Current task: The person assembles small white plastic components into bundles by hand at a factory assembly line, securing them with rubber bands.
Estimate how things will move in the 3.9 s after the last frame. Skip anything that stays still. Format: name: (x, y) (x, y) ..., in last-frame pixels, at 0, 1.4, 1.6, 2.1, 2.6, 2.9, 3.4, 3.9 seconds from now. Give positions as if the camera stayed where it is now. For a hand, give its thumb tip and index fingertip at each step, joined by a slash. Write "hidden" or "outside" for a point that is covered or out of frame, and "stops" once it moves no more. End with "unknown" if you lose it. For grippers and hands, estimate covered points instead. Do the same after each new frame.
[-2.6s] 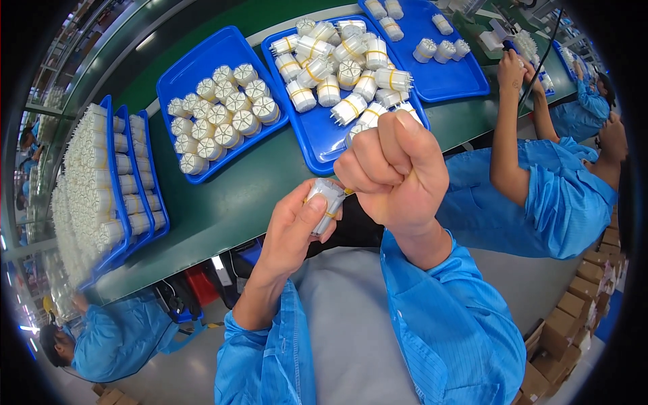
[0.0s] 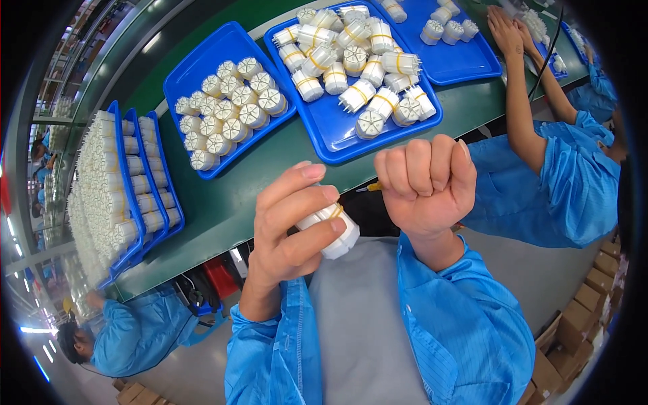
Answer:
white plastic bundle with yellow rubber band: (330, 229) (318, 211) (320, 212) (320, 212) (320, 202) (307, 196) (307, 197) (321, 203)
small yellow-handled pick tool: (374, 186) (372, 210) (371, 211) (363, 212) (367, 192) (385, 182) (373, 192) (358, 194)
left hand: (342, 218)/(341, 221) (326, 205)/(329, 201) (326, 205)/(330, 202) (328, 205)/(330, 206) (327, 204)/(311, 189) (316, 200)/(294, 179) (326, 202)/(297, 178) (336, 209)/(312, 184)
right hand: (463, 143)/(442, 187) (519, 208)/(463, 236) (520, 220)/(461, 239) (510, 255)/(443, 259) (501, 162)/(459, 206) (508, 162)/(467, 201) (493, 171)/(452, 205) (490, 174)/(445, 212)

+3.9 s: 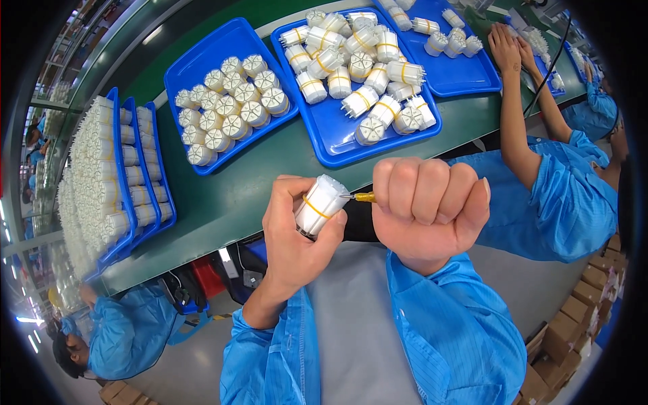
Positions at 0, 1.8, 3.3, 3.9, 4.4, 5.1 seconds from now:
white plastic bundle with yellow rubber band: (321, 206) (310, 209) (247, 54) stops
white plastic bundle with yellow rubber band: (325, 63) (325, 63) (336, 54) (297, 107) (257, 142) (298, 202)
left hand: (336, 212)/(314, 186) (280, 198)/(335, 196) (334, 71)/(321, 51) (285, 113)/(294, 94) (256, 145)/(293, 118) (319, 224)/(298, 159)

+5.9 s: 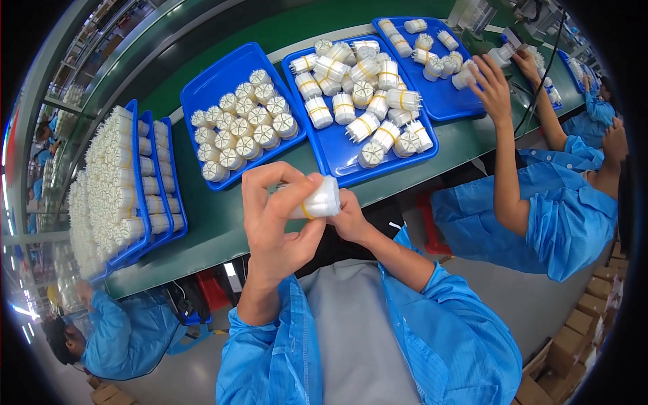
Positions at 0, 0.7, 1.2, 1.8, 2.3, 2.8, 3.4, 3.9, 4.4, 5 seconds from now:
white plastic bundle with yellow rubber band: (310, 198) (307, 204) (323, 215) (320, 214) (306, 207) (302, 207) (297, 212) (300, 220) (300, 225) (314, 231)
small yellow-handled pick tool: hidden (370, 218) (359, 216) (349, 215) (372, 201) (346, 216) (338, 213) (343, 211) (348, 208) (353, 210)
left hand: (315, 210)/(315, 179) (322, 209)/(303, 179) (327, 217)/(326, 187) (322, 216)/(322, 190) (324, 211)/(305, 178) (314, 218)/(306, 183) (280, 212)/(312, 182) (274, 217)/(320, 185) (275, 228)/(317, 189) (306, 246)/(335, 205)
right hand: (319, 200)/(316, 215) (479, 198)/(436, 234) (499, 209)/(437, 245) (461, 185)/(423, 229) (485, 173)/(446, 214) (403, 176)/(392, 212) (366, 173)/(365, 203) unknown

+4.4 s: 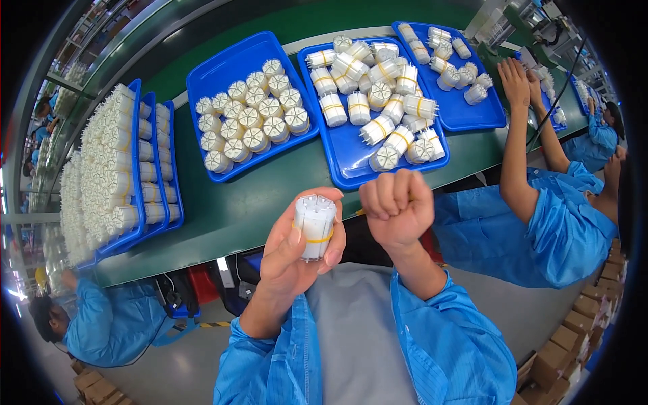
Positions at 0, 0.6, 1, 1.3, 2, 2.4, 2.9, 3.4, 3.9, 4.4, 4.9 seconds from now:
white plastic bundle with yellow rubber band: (315, 227) (328, 234) (331, 236) (331, 237) (329, 234) (330, 236) (331, 231) (330, 233) (232, 138) (256, 56) (268, 58)
small yellow-handled pick tool: (360, 212) (377, 215) (363, 219) (361, 221) (360, 221) (359, 221) (350, 217) (353, 220) (355, 222) hidden hidden
left hand: (290, 229)/(333, 189) (322, 250)/(349, 208) (333, 258)/(350, 214) (337, 258)/(347, 212) (340, 252)/(344, 211) (336, 260)/(348, 215) (337, 252)/(348, 213) (338, 255)/(347, 214) (236, 140)/(226, 118) (266, 49)/(255, 44) (339, 65)/(350, 42)
right hand: (415, 170)/(404, 205) (493, 168)/(459, 218) (471, 163)/(443, 217) (462, 159)/(438, 215) (419, 177)/(409, 225) (459, 172)/(434, 224) (429, 170)/(415, 218) (425, 176)/(413, 228) (387, 174)/(387, 210) (327, 198)/(344, 217) (323, 200)/(338, 217)

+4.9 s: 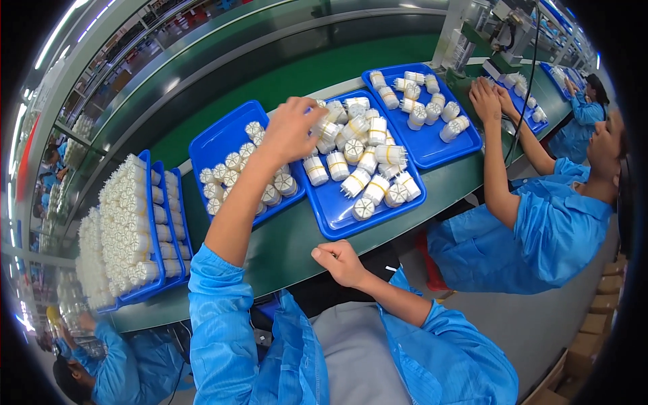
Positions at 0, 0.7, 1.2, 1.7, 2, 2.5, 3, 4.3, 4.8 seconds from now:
white plastic bundle with yellow rubber band: (326, 126) (320, 184) (329, 241) (333, 254) (334, 254) (330, 249) (329, 252) (320, 252) (321, 257)
small yellow-handled pick tool: hidden hidden (375, 248) (355, 254) (352, 255) (341, 248) (362, 249) (358, 243) (343, 254)
left hand: (314, 129)/(321, 106) (328, 192)/(324, 170) (352, 253)/(345, 225) (352, 262)/(346, 238) (352, 261)/(342, 238) (348, 255)/(337, 236) (335, 253)/(342, 227) (320, 253)/(331, 225) (336, 265)/(328, 233)
right hand: (314, 251)/(330, 264) (312, 252)/(326, 265) (484, 234)/(440, 267) (462, 247)/(421, 276) (458, 262)/(416, 279) (421, 228)/(402, 258) (457, 228)/(427, 262) (449, 211)/(420, 249) (433, 232)/(404, 265)

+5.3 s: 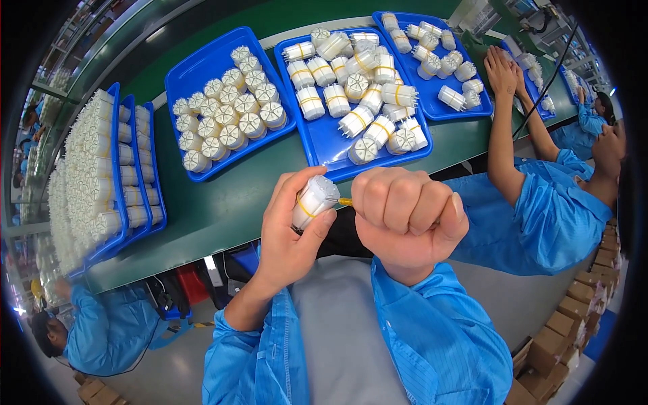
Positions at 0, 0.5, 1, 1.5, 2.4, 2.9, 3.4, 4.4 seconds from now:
white plastic bundle with yellow rubber band: (314, 202) (312, 196) (320, 207) (319, 203) (309, 207) (309, 210) (307, 217) (223, 68)
small yellow-handled pick tool: (345, 201) (342, 189) (357, 197) (347, 186) (361, 198) (355, 206) (352, 212) hidden
left hand: (330, 214)/(322, 174) (326, 204)/(319, 170) (329, 215)/(332, 180) (322, 206)/(334, 172) (312, 217)/(325, 177) (318, 230)/(319, 178) (298, 228)/(324, 184) (236, 61)/(221, 59)
right hand: (464, 197)/(418, 233) (444, 153)/(417, 200) (473, 176)/(433, 217) (433, 130)/(416, 177) (446, 152)/(426, 194) (431, 161)/(414, 201) (420, 167)/(407, 205) (326, 180)/(336, 209)

